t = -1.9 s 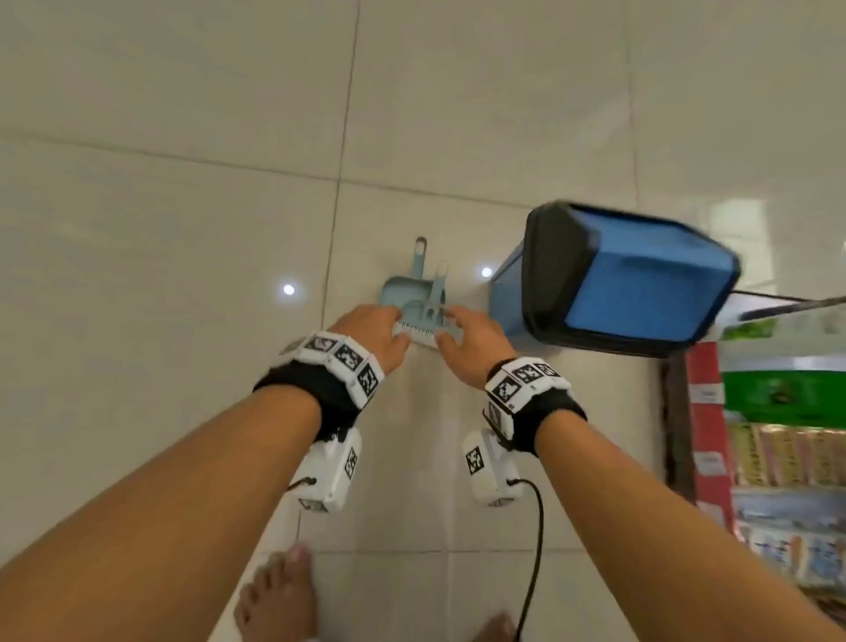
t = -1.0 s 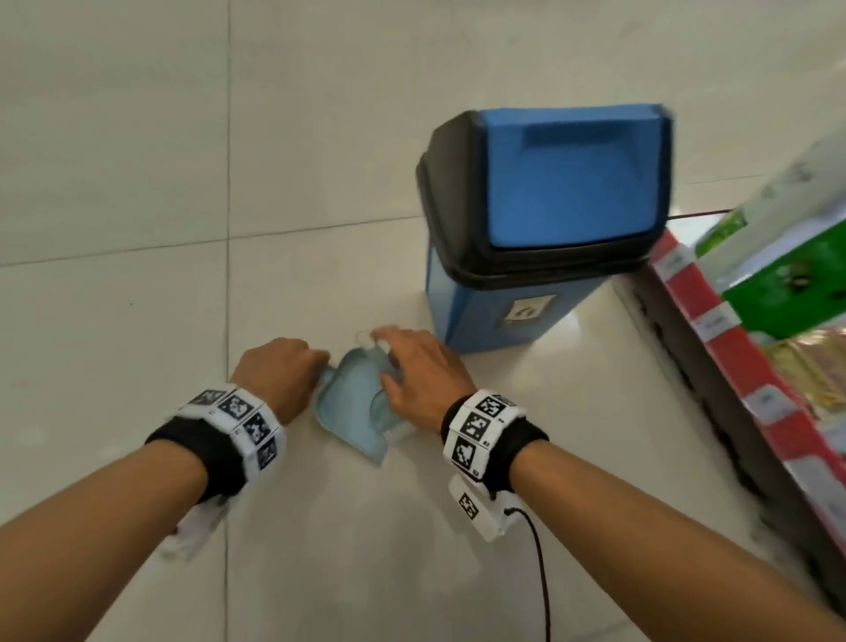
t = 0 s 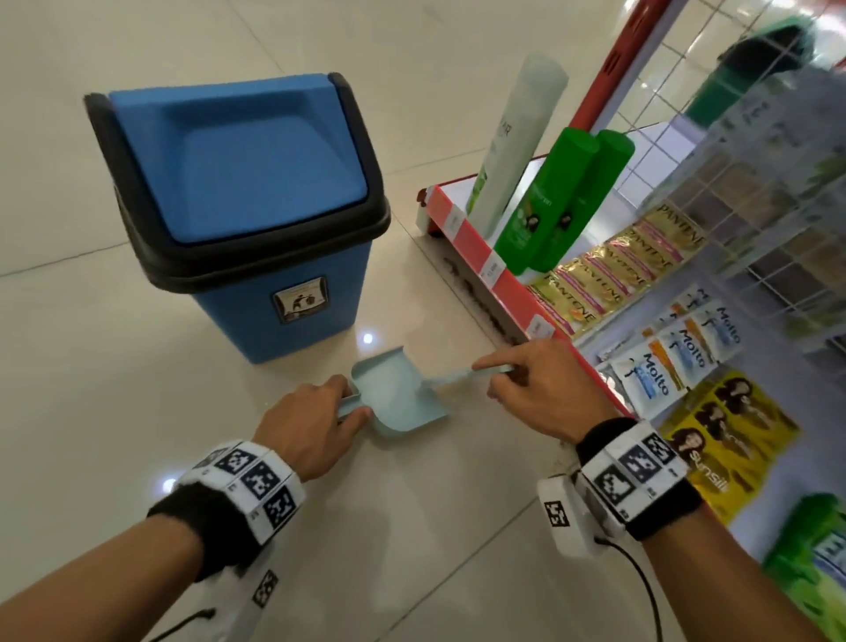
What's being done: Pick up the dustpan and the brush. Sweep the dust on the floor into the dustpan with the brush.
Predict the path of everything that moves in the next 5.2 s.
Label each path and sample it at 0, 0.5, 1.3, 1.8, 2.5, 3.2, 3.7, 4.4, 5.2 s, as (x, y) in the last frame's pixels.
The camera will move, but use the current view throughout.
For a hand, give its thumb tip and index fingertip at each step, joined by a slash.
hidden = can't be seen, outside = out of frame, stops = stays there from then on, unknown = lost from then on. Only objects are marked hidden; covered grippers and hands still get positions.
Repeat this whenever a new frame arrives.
light blue dustpan: (394, 393) (399, 362) (392, 376) (399, 379) (408, 379) (414, 382) (417, 400) (403, 416) (410, 417)
small light blue hand brush: (457, 377) (430, 276) (447, 315) (444, 322) (457, 302) (460, 313) (428, 310) (465, 348) (511, 392)
left hand: (369, 404)/(351, 394) (381, 373)/(365, 363) (371, 403)/(368, 389) (383, 408)/(380, 399) (392, 410)/(387, 405) (393, 411)/(395, 397) (393, 420)/(384, 415) (375, 439)/(365, 432) (384, 442)/(370, 442)
right hand: (493, 375)/(473, 361) (443, 288)/(439, 289) (472, 319)/(478, 339) (472, 318)/(475, 330) (472, 300)/(478, 309) (476, 317)/(483, 331) (455, 309)/(454, 316) (498, 354)/(492, 358) (538, 381)/(527, 382)

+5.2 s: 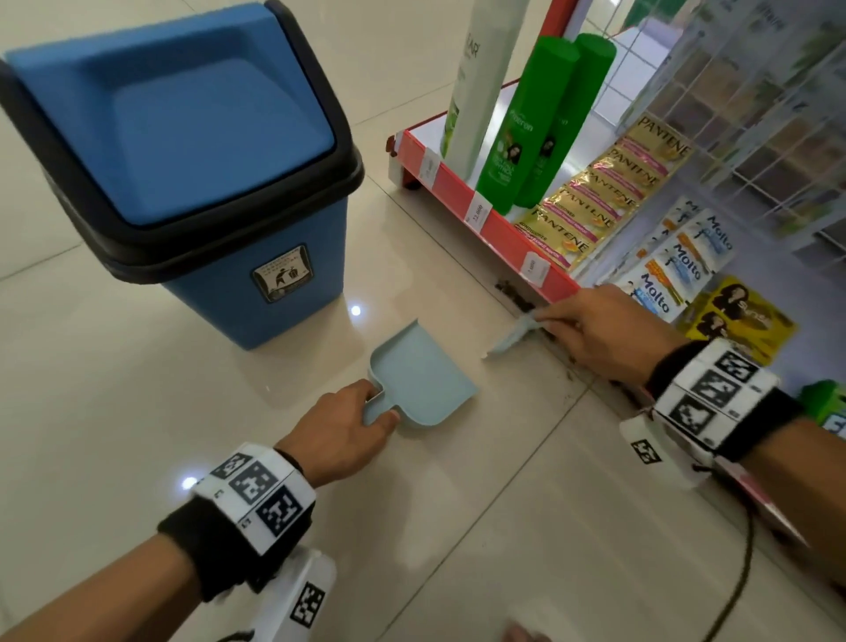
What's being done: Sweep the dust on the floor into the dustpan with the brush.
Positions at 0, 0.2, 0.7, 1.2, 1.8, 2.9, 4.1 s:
light blue dustpan: (418, 376) (435, 370) (460, 364) (450, 370) (442, 389) (458, 394) (457, 378)
small light blue hand brush: (514, 335) (471, 269) (531, 320) (518, 332) (516, 337) (519, 309) (551, 352)
pile of brown dust: (513, 294) (513, 294) (531, 334) (553, 364) (577, 397) stops
left hand: (396, 405)/(381, 407) (414, 397)/(399, 396) (441, 391)/(423, 392) (432, 395)/(413, 397) (419, 412)/(398, 416) (441, 417)/(415, 419) (439, 401)/(415, 403)
right hand: (541, 319)/(529, 322) (496, 280)/(489, 283) (555, 314)/(560, 327) (551, 332)/(550, 339) (546, 343)/(538, 343) (542, 329)/(546, 338) (589, 349)/(572, 349)

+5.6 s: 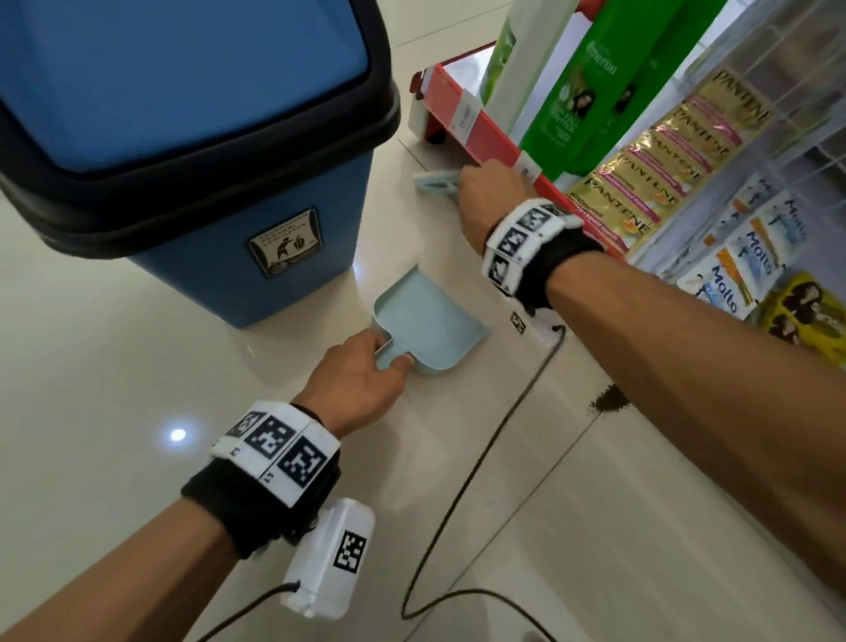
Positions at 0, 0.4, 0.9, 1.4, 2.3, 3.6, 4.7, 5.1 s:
light blue dustpan: (426, 322) (464, 367) (485, 393) (515, 423) (561, 450) (563, 483) (606, 486) (602, 494)
small light blue hand brush: (439, 183) (564, 308) (586, 347) (564, 325) (668, 407) (697, 476) (697, 422) (755, 509)
pile of brown dust: (609, 400) (609, 400) (609, 400) (619, 408) (636, 423) hidden (695, 503) (729, 512)
left hand: (409, 348)/(393, 335) (444, 395)/(425, 390) (466, 418)/(450, 410) (491, 456)/(470, 465) (536, 486)/(511, 501) (535, 516)/(504, 527) (575, 514)/(548, 519) (573, 524)/(544, 528)
right hand: (473, 187)/(472, 192) (598, 306)/(594, 314) (632, 378)/(622, 377) (619, 351)/(589, 343) (707, 450)/(689, 452) (769, 515)/(734, 492) (736, 466)/(723, 462) (809, 551)/(791, 554)

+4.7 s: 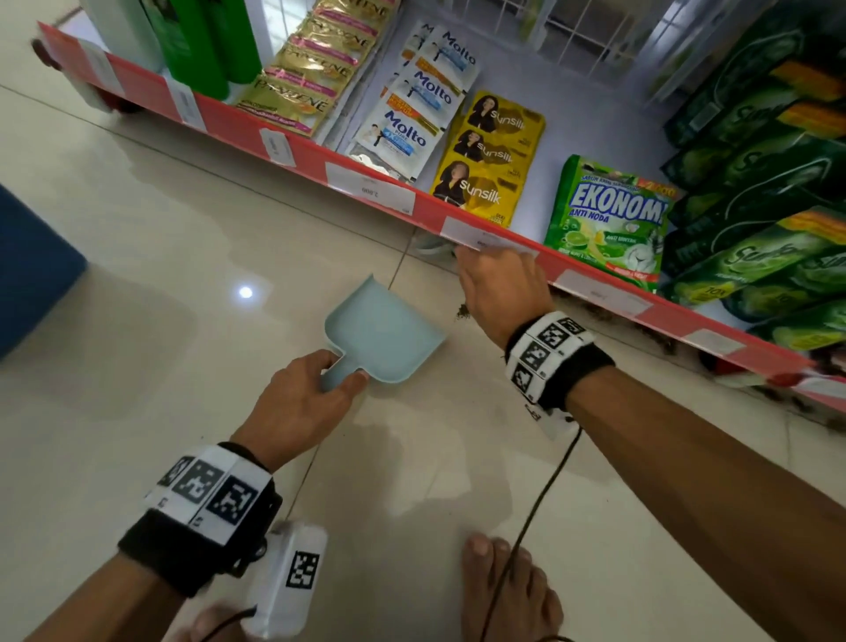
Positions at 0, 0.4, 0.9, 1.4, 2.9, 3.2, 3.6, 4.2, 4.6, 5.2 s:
light blue dustpan: (381, 332) (384, 341) (393, 343) (386, 357) (472, 360) (468, 356) (464, 354) (509, 380) (500, 382) (556, 388)
small light blue hand brush: (435, 248) (490, 289) (505, 310) (456, 304) (560, 300) (551, 308) (587, 310) (580, 316) (592, 326) (668, 355)
pile of brown dust: (464, 311) (480, 303) (465, 314) (496, 319) (496, 319) (496, 319) (496, 319) (530, 320) (537, 323) (566, 333)
left hand: (362, 366)/(348, 383) (366, 375)/(352, 392) (373, 376)/(358, 396) (366, 392)/(352, 410) (446, 391)/(431, 405) (449, 384)/(435, 393) (445, 383)/(432, 392) (484, 408)/(464, 425) (478, 411)/(457, 426) (530, 412)/(515, 425)
right hand: (472, 266)/(470, 269) (526, 298)/(527, 308) (545, 321)/(555, 346) (504, 311)/(495, 319) (567, 304)/(567, 302) (557, 318)/(555, 313) (592, 315)/(587, 304) (605, 337)/(593, 327) (614, 342)/(606, 332) (671, 361)/(666, 348)

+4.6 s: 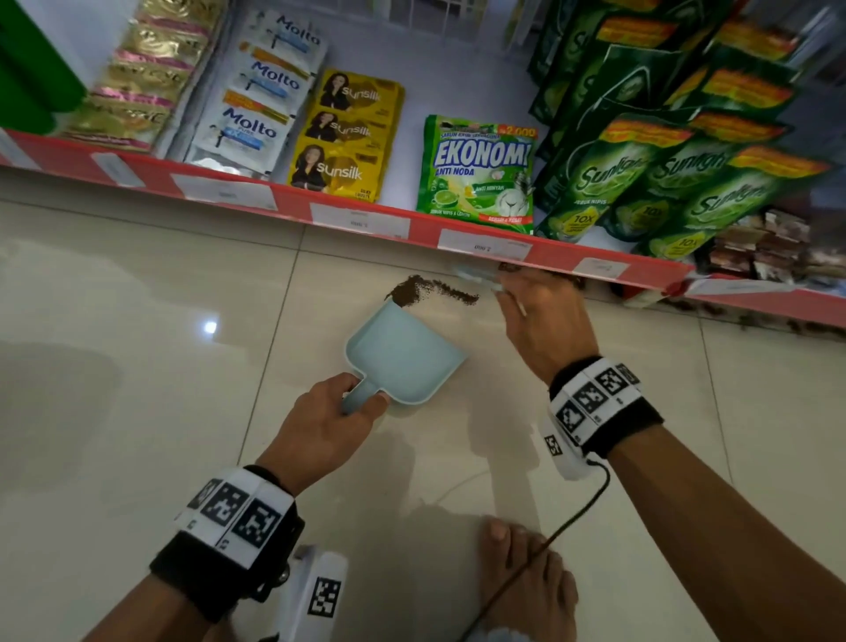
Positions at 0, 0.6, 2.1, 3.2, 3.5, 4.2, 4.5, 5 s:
light blue dustpan: (402, 355) (456, 348) (456, 353) (390, 342) (386, 347) (351, 342) (352, 350) (326, 355)
small light blue hand brush: (481, 279) (565, 291) (590, 288) (507, 274) (473, 296) (461, 270) (437, 269) (424, 266)
pile of brown dust: (418, 289) (430, 291) (430, 291) (430, 291) (414, 288) (400, 290) (396, 293) (379, 297)
left hand: (383, 388)/(369, 408) (437, 376)/(422, 393) (438, 382)/(421, 399) (373, 377)/(357, 399) (369, 382)/(353, 403) (339, 379)/(323, 400) (338, 386)/(324, 409) (312, 393)/(290, 419)
right hand: (503, 290)/(496, 283) (566, 296)/(563, 285) (606, 303)/(603, 293) (524, 293)/(513, 276) (495, 314)/(486, 297) (484, 293)/(471, 273) (456, 282)/(439, 263) (453, 277)/(439, 261)

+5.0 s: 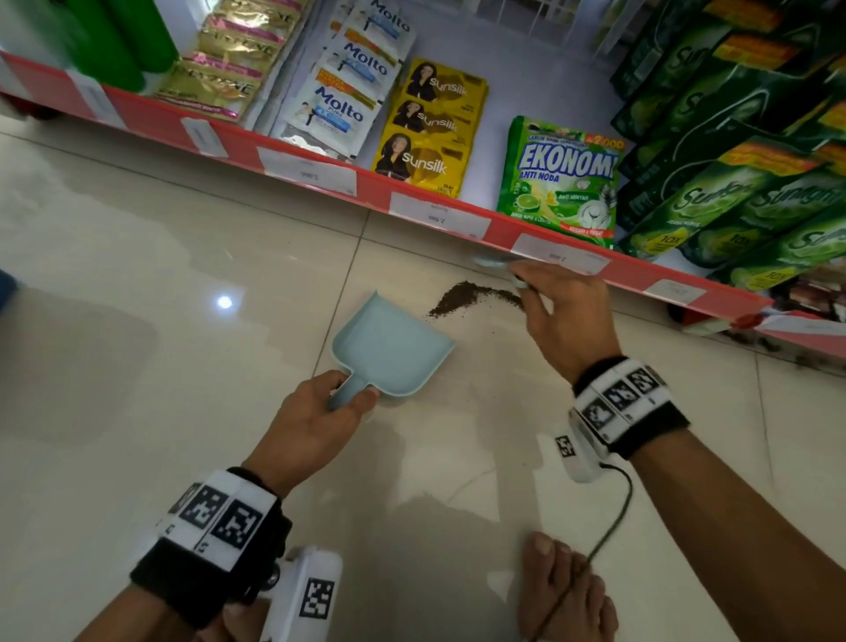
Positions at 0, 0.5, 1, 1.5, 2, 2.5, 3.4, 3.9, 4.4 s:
light blue dustpan: (390, 348) (381, 361) (370, 356) (390, 353) (378, 372) (370, 380) (424, 364) (437, 378) (441, 384)
small light blue hand brush: (497, 269) (494, 295) (479, 312) (484, 264) (422, 279) (425, 297) (518, 328) (533, 335) (641, 326)
pile of brown dust: (463, 297) (469, 308) (436, 311) (481, 333) (481, 333) (481, 333) (489, 334) (493, 330) (500, 340)
left hand: (373, 385)/(350, 409) (366, 398)/(344, 424) (352, 396)/(330, 424) (371, 394)/(347, 420) (357, 415)/(336, 440) (347, 422)/(323, 448) (403, 402)/(380, 424) (414, 416)/(391, 435) (421, 420)/(404, 438)
right hand: (526, 284)/(513, 266) (526, 292)/(507, 279) (519, 315)/(497, 304) (522, 292)/(494, 276) (461, 299)/(431, 291) (506, 308)/(463, 307) (560, 351)/(543, 331) (549, 351)/(539, 336) (660, 342)/(653, 330)

